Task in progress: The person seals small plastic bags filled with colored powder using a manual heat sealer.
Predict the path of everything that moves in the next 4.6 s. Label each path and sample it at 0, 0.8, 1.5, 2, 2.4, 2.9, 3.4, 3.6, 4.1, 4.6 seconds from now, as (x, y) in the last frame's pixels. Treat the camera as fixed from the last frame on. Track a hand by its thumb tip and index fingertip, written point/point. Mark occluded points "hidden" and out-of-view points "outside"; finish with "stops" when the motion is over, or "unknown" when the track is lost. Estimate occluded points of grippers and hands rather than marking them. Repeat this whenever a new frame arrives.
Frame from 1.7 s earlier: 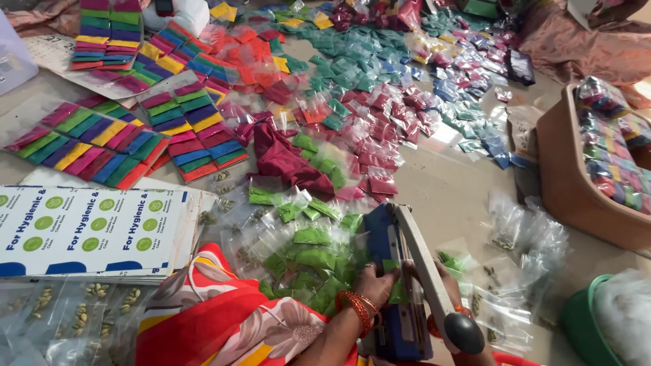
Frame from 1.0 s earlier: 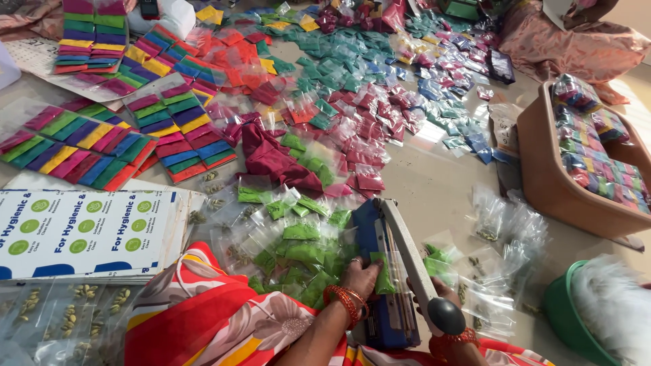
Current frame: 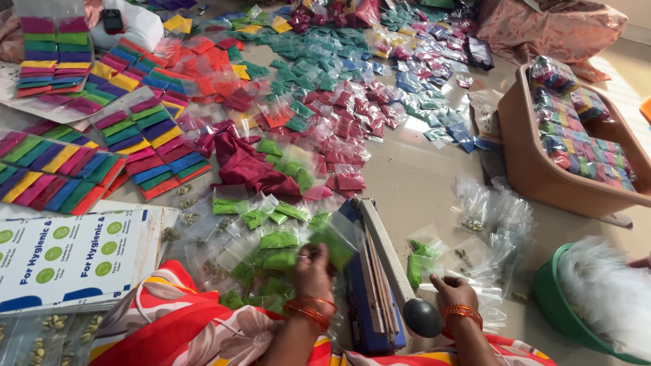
small bag of green powder: (417, 269) (419, 284) (413, 290) (432, 295) (418, 321) (432, 354) (421, 365) outside (425, 365) outside
larger clear pouch of green powder: hidden hidden hidden hidden hidden outside outside outside outside (485, 358)
left hand: (324, 246)/(325, 248) (399, 293)/(395, 258) (386, 284)/(393, 263) (398, 276)/(422, 281) (384, 272)/(406, 294) (399, 303)/(425, 330) (399, 315)/(425, 343) (405, 317)/(433, 343) (400, 315)/(434, 343) (403, 316)/(446, 346)
right hand: (434, 274)/(444, 278) (464, 272)/(442, 252) (441, 275)/(432, 267) (459, 312)/(457, 301) outside/(585, 363) outside outside outside/(644, 352) (532, 364)/(531, 347) (504, 345)/(512, 332)

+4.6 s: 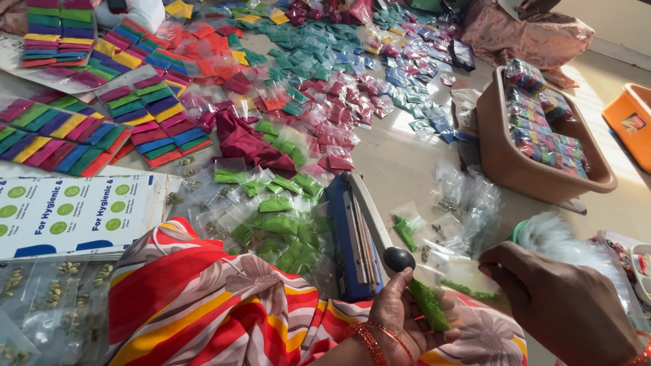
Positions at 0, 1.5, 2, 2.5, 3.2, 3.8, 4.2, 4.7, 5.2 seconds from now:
small bag of green powder: (429, 304) (439, 313) (441, 305) (439, 288) (452, 300) (419, 251) (387, 247) (351, 242) (349, 240)
larger clear pouch of green powder: (472, 285) (542, 313) (528, 327) (521, 328) hidden hidden hidden hidden hidden
left hand: (404, 268)/(439, 291) (409, 286)/(450, 299) (415, 282)/(449, 287) (440, 299)/(441, 277) (437, 303)/(438, 289) (329, 210)/(330, 207) (339, 223)/(339, 224) (348, 229)/(343, 230) (346, 229)/(340, 231)
right hand: (487, 273)/(493, 265) (605, 315)/(595, 306) (557, 343)/(561, 344) (541, 307)/(523, 294) (486, 290)/(480, 280) (431, 251)/(434, 251) (409, 254)/(406, 246) (385, 227)/(379, 228) (369, 243)/(388, 213)

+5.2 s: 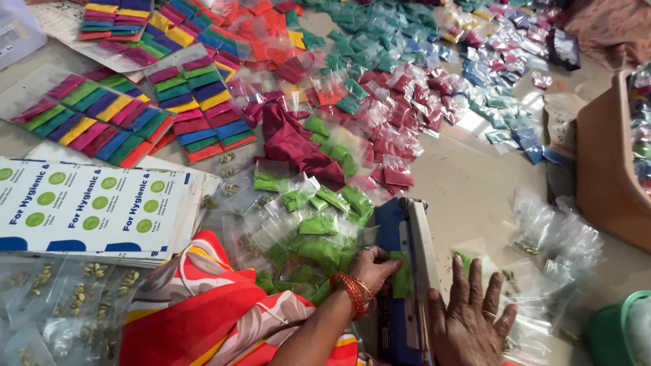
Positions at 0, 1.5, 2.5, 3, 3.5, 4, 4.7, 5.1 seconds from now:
blue manual heat sealer: (407, 281) (419, 283) (423, 279) stops
small bag of green powder: (401, 274) (404, 265) (401, 267) (405, 266) (407, 260) (411, 264) (382, 241) (360, 240)
left hand: (399, 261)/(391, 261) (393, 258)/(390, 260) (400, 251)/(401, 253) (403, 253)/(401, 259) (412, 261)/(410, 264) (411, 259)/(405, 256) (371, 234)/(364, 231) (361, 228)/(346, 208)
right hand: (430, 291)/(459, 256) (474, 273)/(462, 261) (419, 277)/(425, 269) (423, 253)/(429, 249) (441, 288)/(441, 274) (445, 274)/(441, 265) (520, 278)/(523, 271) (480, 262)/(497, 255)

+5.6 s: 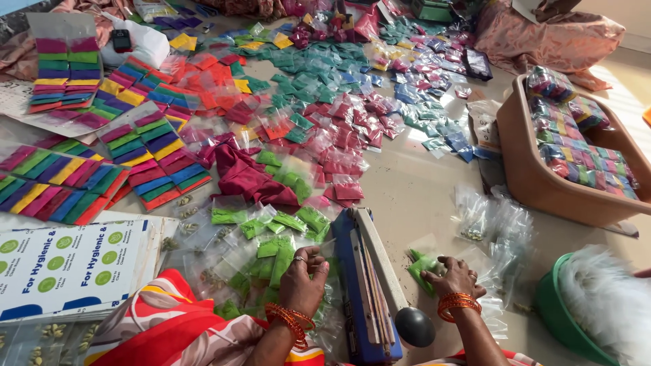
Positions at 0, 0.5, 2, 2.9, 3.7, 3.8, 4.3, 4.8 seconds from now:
small bag of green powder: (422, 274) (435, 262) outside outside outside outside outside outside
left hand: (325, 262)/(317, 250) (329, 259)/(324, 248) (420, 328)/(456, 351) (416, 333)/(444, 349) (419, 332)/(450, 346) (420, 331)/(453, 346) (424, 340)/outside (423, 340)/(464, 365)
right hand: (421, 273)/(442, 259) (443, 262)/(445, 259) outside outside outside outside outside outside

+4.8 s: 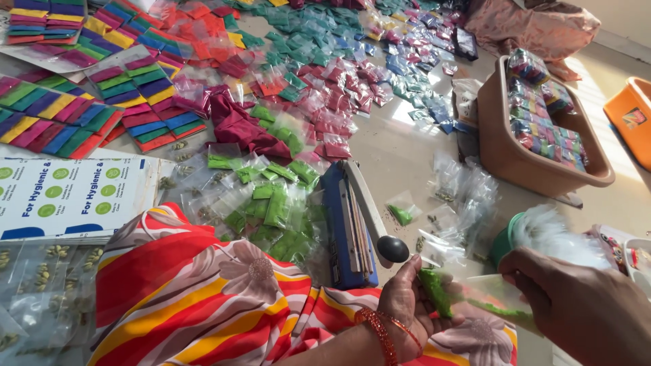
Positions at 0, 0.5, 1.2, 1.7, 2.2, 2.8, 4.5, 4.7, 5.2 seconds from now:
small bag of green powder: (437, 291) (438, 296) (441, 300) (442, 303) (444, 307) (443, 312) hidden (439, 252) (370, 235)
larger clear pouch of green powder: (496, 304) (496, 309) (492, 303) (497, 311) (521, 324) (524, 331) hidden hidden hidden
left hand: (413, 258)/(444, 276) (413, 261)/(443, 278) (411, 262)/(447, 285) (415, 267)/(450, 288) (419, 269)/(449, 290) (415, 281)/(450, 296) (425, 271)/(424, 257) (352, 209)/(350, 209) (357, 217)/(346, 228)
right hand: (514, 284)/(511, 274) (510, 282)/(509, 272) (513, 282)/(507, 271) (529, 289)/(522, 282) (575, 337)/(577, 333) (544, 352)/(551, 354) unknown

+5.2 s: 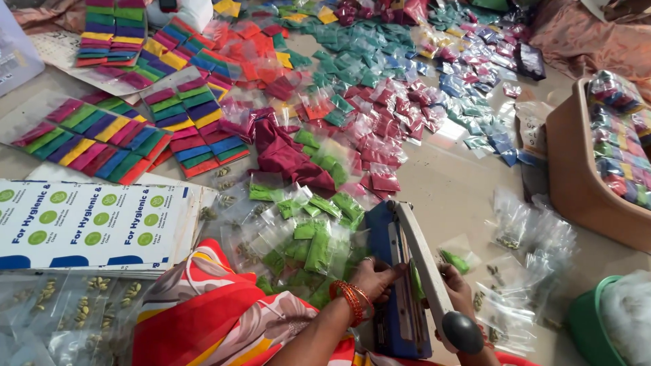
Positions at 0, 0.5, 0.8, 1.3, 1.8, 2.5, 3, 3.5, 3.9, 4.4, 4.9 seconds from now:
small bag of green powder: (416, 282) (400, 277) (395, 276) (392, 277) (390, 277) (392, 267) (388, 268) (393, 274) (393, 273) (394, 273) (400, 269)
small bag of green powder: (456, 259) (456, 259) (456, 259) (456, 259) (456, 259) (456, 259) (456, 259) (456, 259) (456, 259) (460, 255) (465, 275)
left hand: (404, 263)/(389, 272) (404, 269)/(387, 271) (401, 273)/(387, 270) (398, 273)/(385, 272) (396, 275)/(385, 269) (401, 274)/(393, 262) (397, 259)/(391, 255) (396, 261)/(391, 259) (398, 262)/(392, 267) (403, 265)/(399, 273) (405, 268)/(400, 266)
right hand: (435, 274)/(431, 269) (430, 275)/(425, 269) (419, 285)/(425, 262) (425, 296)/(439, 265) (409, 300)/(430, 269) (464, 277)/(446, 264) (407, 261)/(411, 255) (412, 292)/(420, 285) (427, 300)/(425, 291) (467, 252)/(483, 248) (476, 275)/(476, 271)

